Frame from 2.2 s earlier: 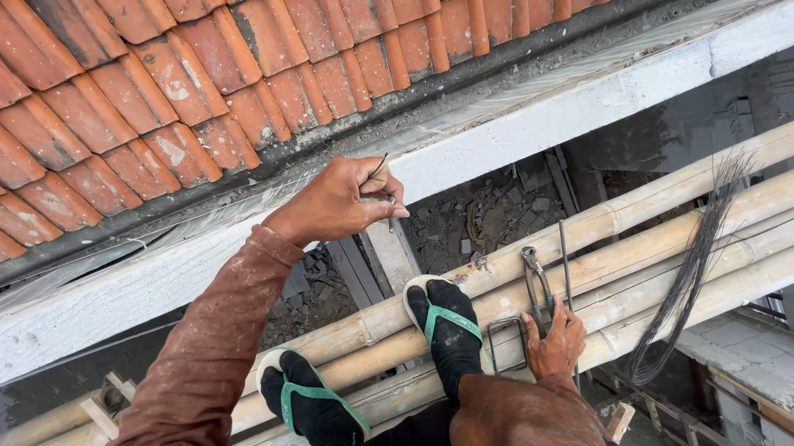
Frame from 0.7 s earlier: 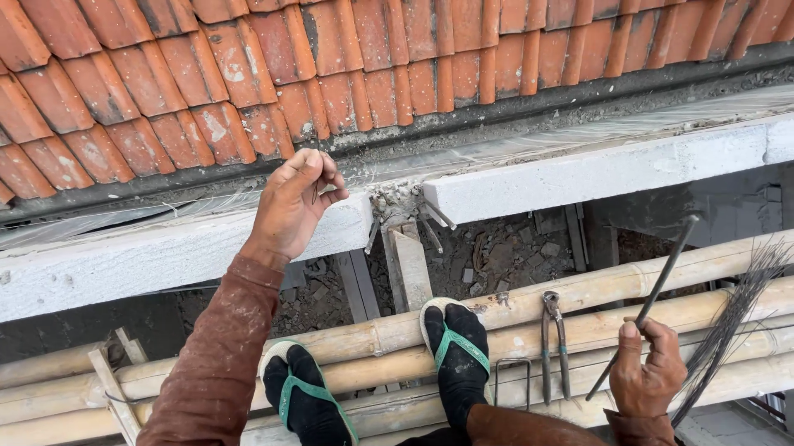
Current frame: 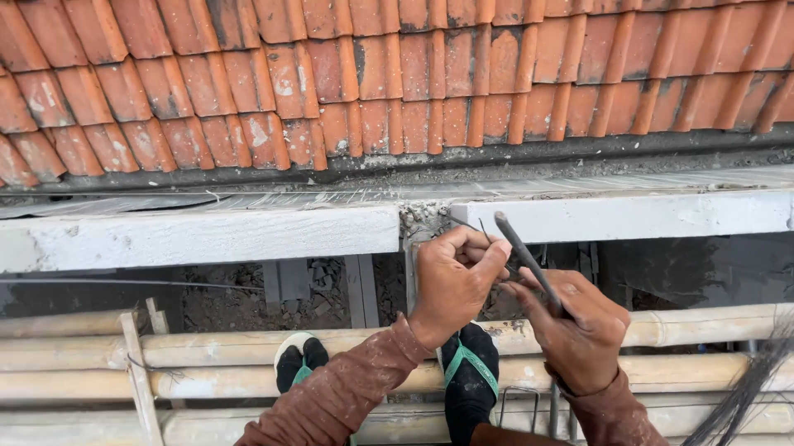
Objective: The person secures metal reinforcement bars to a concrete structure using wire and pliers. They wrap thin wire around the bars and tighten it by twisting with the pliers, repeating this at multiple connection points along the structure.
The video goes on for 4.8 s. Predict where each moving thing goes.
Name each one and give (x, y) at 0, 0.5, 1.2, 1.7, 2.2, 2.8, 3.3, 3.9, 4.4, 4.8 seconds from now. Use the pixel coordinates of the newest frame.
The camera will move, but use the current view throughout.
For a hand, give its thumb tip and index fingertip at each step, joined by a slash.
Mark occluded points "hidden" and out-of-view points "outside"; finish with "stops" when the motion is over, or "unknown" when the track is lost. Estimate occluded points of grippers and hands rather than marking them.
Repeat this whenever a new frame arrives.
short steel rebar rod: (548, 295) (551, 290) (499, 300) (471, 337) (470, 318) (458, 337) (526, 364) (602, 306) (620, 259) (620, 259)
bundle of thin tie wires: (751, 387) (751, 387) (751, 387) (751, 387) (751, 387) (751, 387) (751, 387) (751, 387) outside (769, 372)
short bent tie wire: (484, 230) (494, 239) (485, 236) (481, 259) (496, 281) hidden hidden (409, 150) stops
left hand: (505, 245)/(504, 251) (510, 255)/(509, 263) (498, 252)/(498, 260) (488, 287)/(500, 276) (483, 308)/(508, 273) (457, 331)/(464, 307) (377, 269)/(382, 248) (397, 185)/(397, 164) (489, 250)/(503, 237) (535, 275)/(555, 270)
right hand: (515, 290)/(525, 269) (512, 287)/(513, 277) (506, 301)/(507, 283) (508, 334)/(493, 315) (511, 325)/(496, 306) (494, 337)/(480, 327) (535, 350)/(531, 333) (625, 309)/(635, 308) (725, 445)/outside outside

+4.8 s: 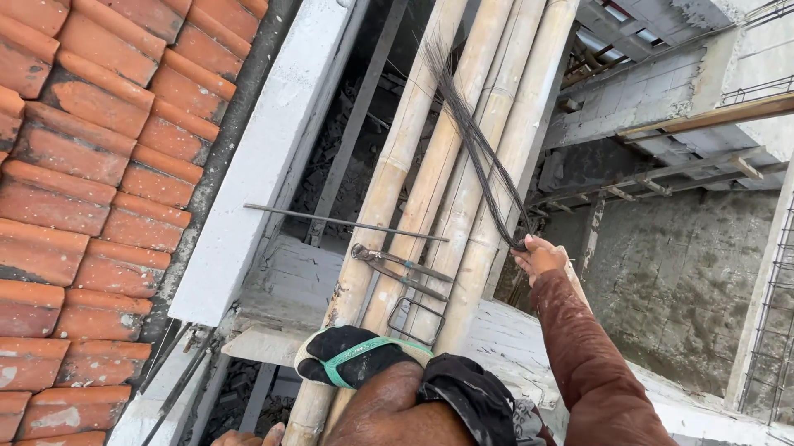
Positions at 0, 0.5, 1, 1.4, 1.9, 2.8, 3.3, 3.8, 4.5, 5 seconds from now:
bundle of thin tie wires: (476, 151) (469, 125) (458, 128) outside (441, 110) (433, 255) stops
long strand of tie wire: hidden hidden (506, 183) (509, 168) (667, 145) (189, 225) (142, 421) outside outside outside
left hand: (287, 404)/(284, 394) (481, 207)/(446, 186) (488, 194)/(477, 187) (476, 82)/(418, 48) (489, 176)/(437, 170) (146, 362)/(228, 296) outside/(222, 387) outside/(246, 420) outside outside
right hand: (529, 237)/(526, 235) (515, 222)/(521, 212) (522, 210)/(523, 213) (684, 248)/(676, 262) (736, 194)/(723, 178) (352, 371)/(344, 311) outside outside outside outside

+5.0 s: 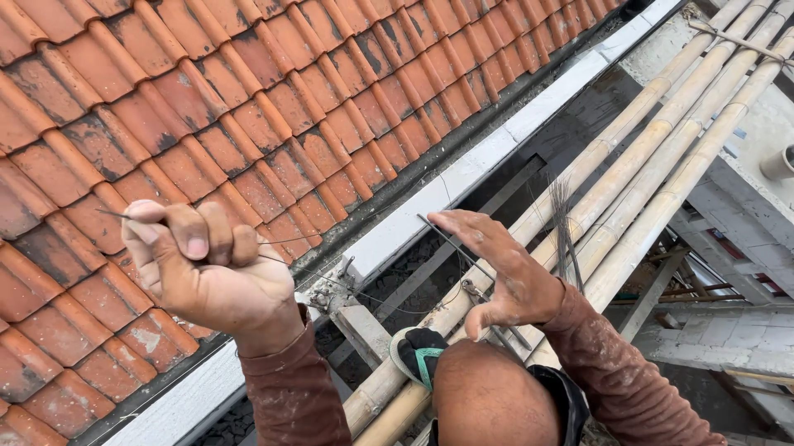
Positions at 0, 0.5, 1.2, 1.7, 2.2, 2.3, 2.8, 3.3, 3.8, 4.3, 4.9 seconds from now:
metal pincer pliers: (489, 312) (489, 312) (489, 312) (489, 312) (489, 312) (489, 312) (489, 312) (489, 312) (480, 316) (490, 313) (543, 272)
long strand of tie wire: (335, 235) (335, 250) (306, 299) (296, 282) (339, 247) (340, 251) (380, 229) (430, 235) (446, 267) (446, 268) (447, 276)
left hand: (153, 225)/(169, 219) (87, 240)/(70, 241) outside outside (146, 222)/(160, 205) (158, 197)/(168, 188) (225, 189)/(230, 185) (389, 198)/(399, 177) (443, 249)/(446, 245) (445, 261)/(447, 253) (448, 264)/(455, 263)
right hand: (470, 348)/(436, 229) (483, 281)/(500, 269) (479, 340)/(492, 322) (486, 298)/(470, 283) (434, 270)/(419, 239) (428, 297)/(409, 275) (480, 267)/(463, 280) (494, 312)/(480, 325) (488, 355)/(497, 323) (498, 341)/(497, 336) (522, 294)/(525, 272)

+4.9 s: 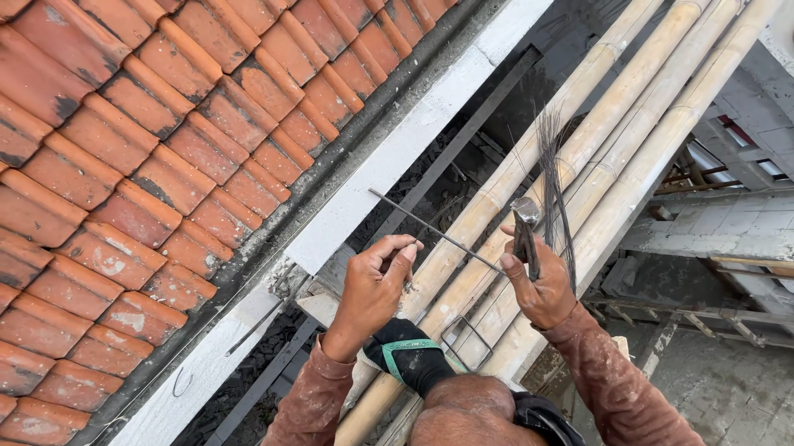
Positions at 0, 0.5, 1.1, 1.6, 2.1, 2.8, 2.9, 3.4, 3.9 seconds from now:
metal pincer pliers: (525, 238) (479, 296) (482, 308) stops
long strand of tie wire: (413, 263) (410, 245) (445, 232) (441, 244) (447, 247) (438, 255) (443, 256) (439, 253) (436, 257)
left hand: (413, 250)/(421, 244) (405, 247)/(416, 245) (419, 255)/(428, 252) (423, 261)/(429, 256) (423, 263)/(432, 256) (417, 270)/(426, 263) (418, 267)/(427, 258) (415, 266)/(424, 256) (416, 270)/(426, 264)
right hand: (502, 263)/(507, 233) (477, 318)/(493, 287) (467, 230)/(472, 216) (466, 245)/(473, 232) (480, 241)/(478, 239) (469, 254)/(467, 245) (468, 239)/(470, 245) (466, 251)/(478, 250) (480, 251)/(467, 239)

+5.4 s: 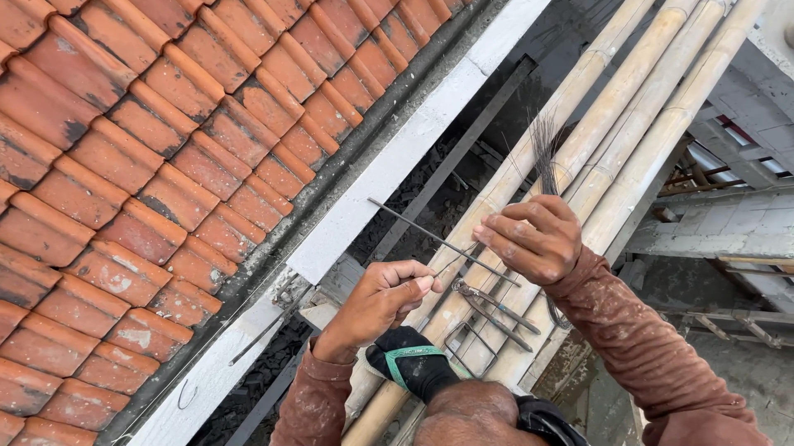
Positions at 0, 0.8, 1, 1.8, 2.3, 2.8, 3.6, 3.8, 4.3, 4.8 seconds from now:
metal pincer pliers: (493, 311) (486, 309) (489, 288) (475, 265) (477, 268) (480, 268) (532, 222) (518, 226) (510, 217) (503, 228)
long strand of tie wire: (449, 264) (436, 270) (439, 260) (434, 268) (435, 283) (434, 283) (442, 287) (449, 295) (439, 278) (459, 287)
left hand: (425, 280)/(439, 287) (420, 273)/(427, 267) (423, 270)/(426, 269) (423, 278)/(427, 276) (431, 285)/(430, 285) (438, 281)/(436, 282) (435, 292)/(436, 290) (440, 302)/(447, 298) (433, 285)/(435, 283) (447, 294)/(452, 293)
right hand: (479, 230)/(474, 227) (498, 330)/(504, 303) (492, 309)/(491, 298) (520, 259)/(480, 238) (505, 269)/(499, 237) (515, 267)/(505, 253) (499, 254)/(496, 255) (490, 263)/(488, 270) (485, 255)/(486, 255) (480, 259)/(480, 267)

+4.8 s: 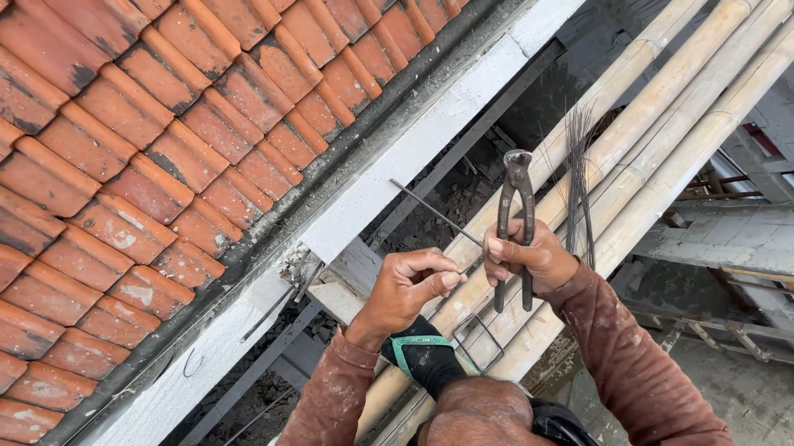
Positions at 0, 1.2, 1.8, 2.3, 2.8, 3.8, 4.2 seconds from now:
metal pincer pliers: (516, 217) (469, 252) (438, 280) (407, 308) (419, 341) (452, 282) (455, 283)
long strand of tie wire: (457, 275) outside outside stops
short twisted tie wire: (475, 261) hidden hidden (395, 331) (379, 346) (385, 304) (404, 302)
left hand: (453, 277)/(458, 277) outside outside outside (370, 364)/(379, 346) (392, 302)/(396, 297) (402, 306)/(409, 299)
right hand: (491, 245)/(489, 253) (458, 268)/(472, 282) unknown

